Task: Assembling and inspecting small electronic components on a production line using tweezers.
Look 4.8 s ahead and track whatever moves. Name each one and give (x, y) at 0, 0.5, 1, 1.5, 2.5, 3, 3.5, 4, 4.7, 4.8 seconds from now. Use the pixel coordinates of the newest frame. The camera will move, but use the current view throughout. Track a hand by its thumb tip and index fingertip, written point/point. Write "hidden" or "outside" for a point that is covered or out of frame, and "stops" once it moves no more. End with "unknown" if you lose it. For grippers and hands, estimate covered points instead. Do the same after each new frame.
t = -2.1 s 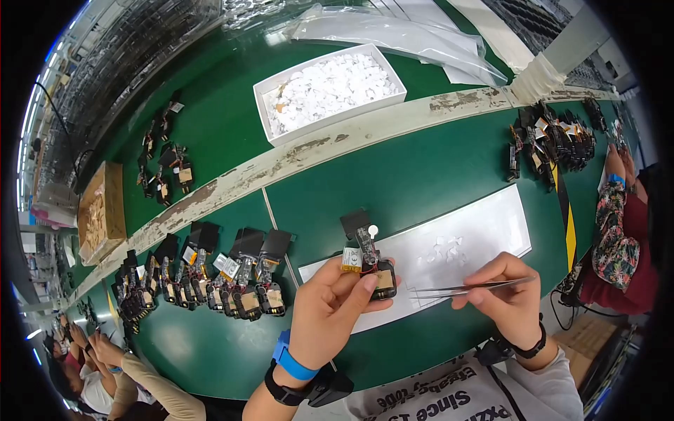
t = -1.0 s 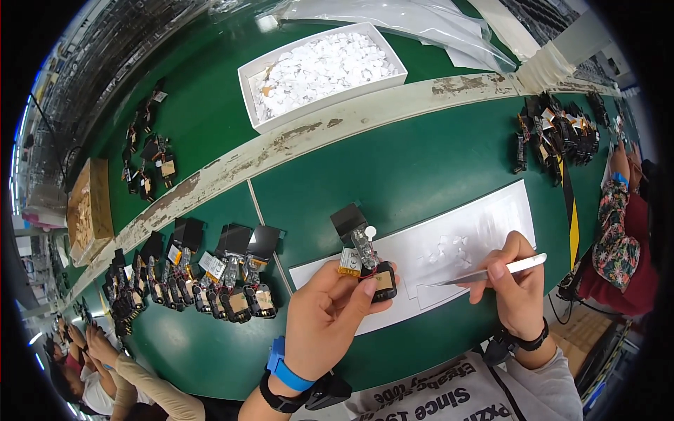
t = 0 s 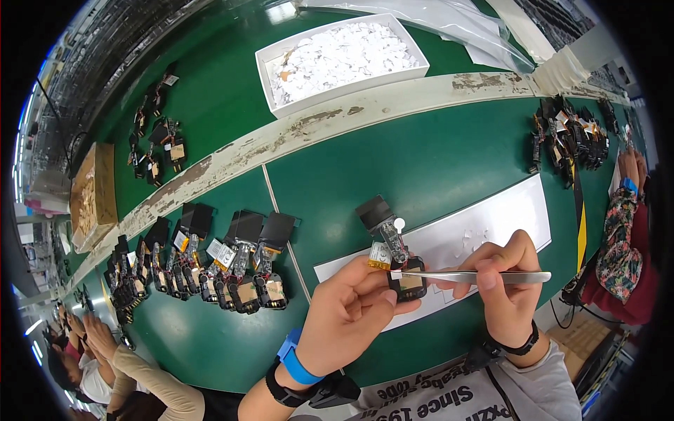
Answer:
metal tweezers: (474, 277) (474, 280) (472, 279) (467, 300) (477, 314) (470, 311) (465, 323) (466, 318) (535, 286) (558, 288)
left hand: (390, 294)/(404, 258) (392, 295)/(405, 259) (395, 295)/(408, 254) (390, 283)/(404, 258) (402, 290)/(408, 265) (404, 297)/(409, 263) (402, 296)/(408, 266) (403, 294)/(405, 260) (399, 292)/(400, 254) (405, 295)/(405, 257)
right hand: (479, 274)/(493, 268) (476, 283)/(490, 270) (473, 281)/(488, 272) (450, 312)/(472, 293) (482, 343)/(503, 308) (466, 338)/(487, 306) (462, 353)/(483, 319) (460, 339)/(482, 310) (543, 272)/(537, 280) (561, 273)/(537, 279)

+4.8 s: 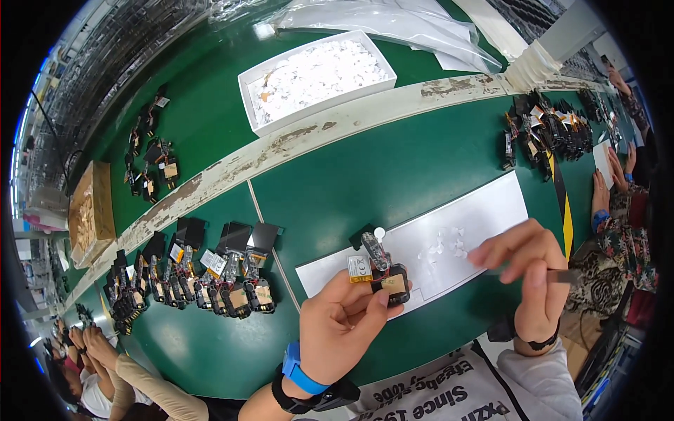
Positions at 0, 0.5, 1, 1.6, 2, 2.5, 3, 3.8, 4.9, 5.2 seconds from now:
black smartwatch assembly with battery and screen: (380, 264) (396, 275) (395, 275) (382, 276) (382, 277) (381, 275) (383, 275) (390, 281) (399, 285) (401, 280)
metal tweezers: (532, 276) (430, 232) (454, 222) (455, 266) (452, 278) hidden hidden (449, 238) (453, 305) (437, 335)
left hand: (383, 294)/(382, 260) (395, 302)/(393, 292) (385, 285)/(392, 283) (392, 293)/(386, 290) (391, 294)/(372, 295) (390, 293)/(371, 294) (395, 294)/(378, 284) (390, 289)/(383, 290) (378, 304)/(393, 275) (392, 308)/(396, 271)
right hand: (531, 260)/(511, 269) (419, 247)/(392, 230) (422, 265)/(421, 245) (410, 292)/(392, 265) (414, 294)/(394, 280) (418, 281)/(405, 279) (422, 254)/(422, 245) (427, 285)/(401, 255) (422, 295)/(411, 291) (427, 307)/(411, 295)

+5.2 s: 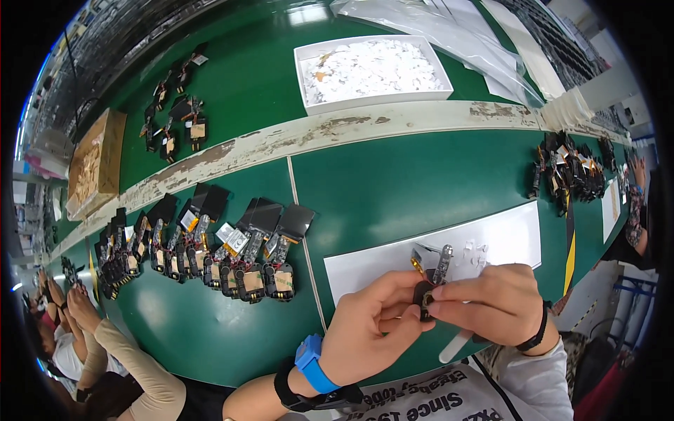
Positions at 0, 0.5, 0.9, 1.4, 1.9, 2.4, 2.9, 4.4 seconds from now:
black smartwatch assembly with battery and screen: (431, 285) (437, 284) (440, 284) (439, 286) (438, 287) (444, 295) stops
metal tweezers: (459, 342) (441, 353) (441, 364) (431, 367) (517, 319) (526, 310) (526, 311) (441, 365)
left hand: (416, 312)/(424, 276) (417, 317)/(432, 279) (417, 318)/(431, 283) (424, 316)/(433, 279) (419, 319)/(427, 278) (420, 328)/(435, 286) (423, 327)/(435, 287) (428, 328)/(434, 286)
right hand: (452, 314)/(442, 301) (455, 316)/(447, 304) (453, 322)/(458, 322) (457, 322)/(463, 328) (441, 332)/(460, 342) (446, 332)/(466, 353) (447, 334)/(462, 349) (464, 320)/(446, 308)

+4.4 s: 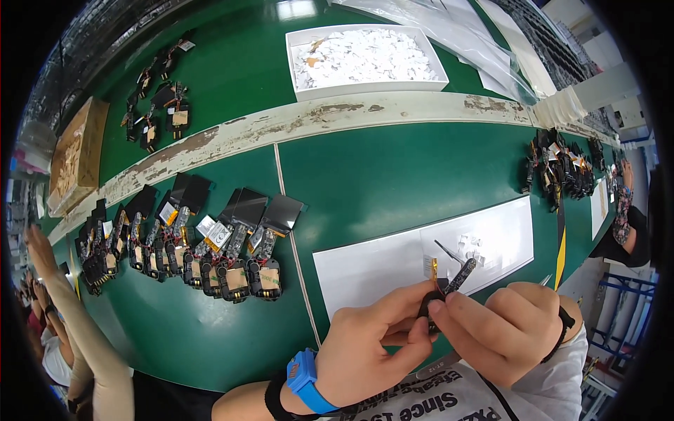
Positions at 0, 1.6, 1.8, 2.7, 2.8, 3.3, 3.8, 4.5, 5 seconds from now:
black smartwatch assembly with battery and screen: (442, 290) (438, 275) (433, 268) (315, 248) (314, 237) (271, 233) (282, 235) stops
metal tweezers: (442, 364) (438, 341) (443, 342) (453, 330) (459, 325) (531, 202) (526, 191) (525, 232) (467, 244)
black smartwatch assembly with battery and screen: (529, 173) (529, 173) (529, 173) (529, 173) (529, 173) (529, 173) (535, 165) (392, 243) (391, 241)
left hand: (425, 326)/(430, 282) (418, 307)/(423, 269) (414, 293)/(420, 265) (310, 270)/(294, 261) (304, 263)/(286, 257) (257, 265)/(239, 261) (384, 300)/(383, 280) (392, 248)/(404, 220) (394, 253)/(399, 224)
right hand: (463, 317)/(447, 305) (458, 316)/(438, 293) (449, 318)/(438, 294) (458, 318)/(453, 297) (465, 314)/(460, 293) (526, 214)/(534, 206) (527, 203)/(539, 194) (514, 235)/(494, 236) (463, 253)/(461, 255)

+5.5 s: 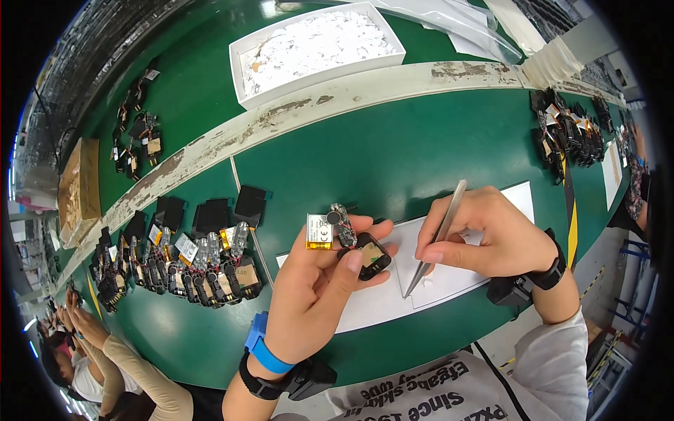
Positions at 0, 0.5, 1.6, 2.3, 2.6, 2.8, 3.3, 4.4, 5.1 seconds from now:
metal tweezers: (436, 240) (457, 217) (479, 268) (465, 296) (451, 324) (443, 339) (490, 326) (468, 318) (462, 325)
black smartwatch assembly with battery and screen: (352, 240) (349, 240) (375, 257) (374, 257) (373, 269) (373, 269) (366, 269) (376, 260) (375, 260)
left hand: (355, 253)/(361, 216) (353, 257)/(360, 215) (372, 309)/(390, 224) (376, 294)/(394, 229) (377, 297)/(392, 239) (372, 295)/(388, 246) (369, 288)/(389, 246) (392, 304)/(374, 218) (392, 304)/(375, 220)
right hand: (430, 258)/(432, 253) (449, 225)/(449, 225) (484, 268)/(479, 246) (460, 305)/(473, 275) (428, 335)/(444, 307) (426, 361)/(440, 322) (488, 367)/(513, 310) (457, 344)/(481, 301) (449, 362)/(466, 313)

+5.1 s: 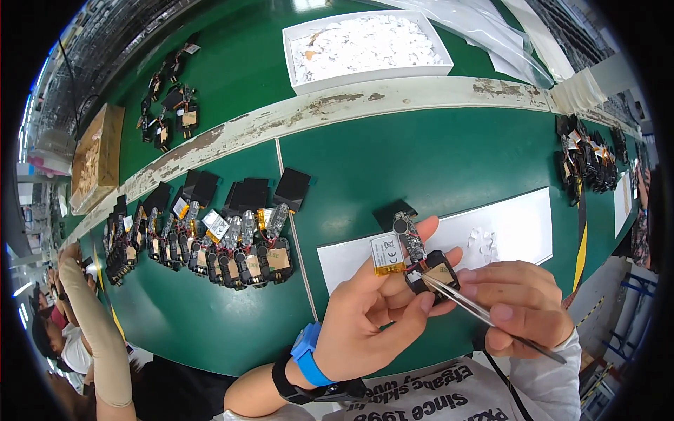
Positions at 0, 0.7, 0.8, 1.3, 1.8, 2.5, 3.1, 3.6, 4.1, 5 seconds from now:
metal tweezers: (491, 319) (489, 324) (489, 323) (488, 320) (489, 321) (492, 318) (494, 313) (497, 313) (492, 292) (531, 238)
black smartwatch assembly with battery and screen: (415, 254) (414, 254) hidden hidden hidden (414, 255) (414, 255) (416, 255) (418, 258) (400, 246)
right hand: (476, 354)/(495, 308) (476, 368)/(489, 311) (475, 368)/(488, 312) (475, 354)/(493, 312) (473, 354)/(496, 311) (480, 348)/(502, 309) (484, 341)/(506, 304) (487, 339)/(508, 302) (513, 312)/(515, 278) (518, 242)/(517, 237)

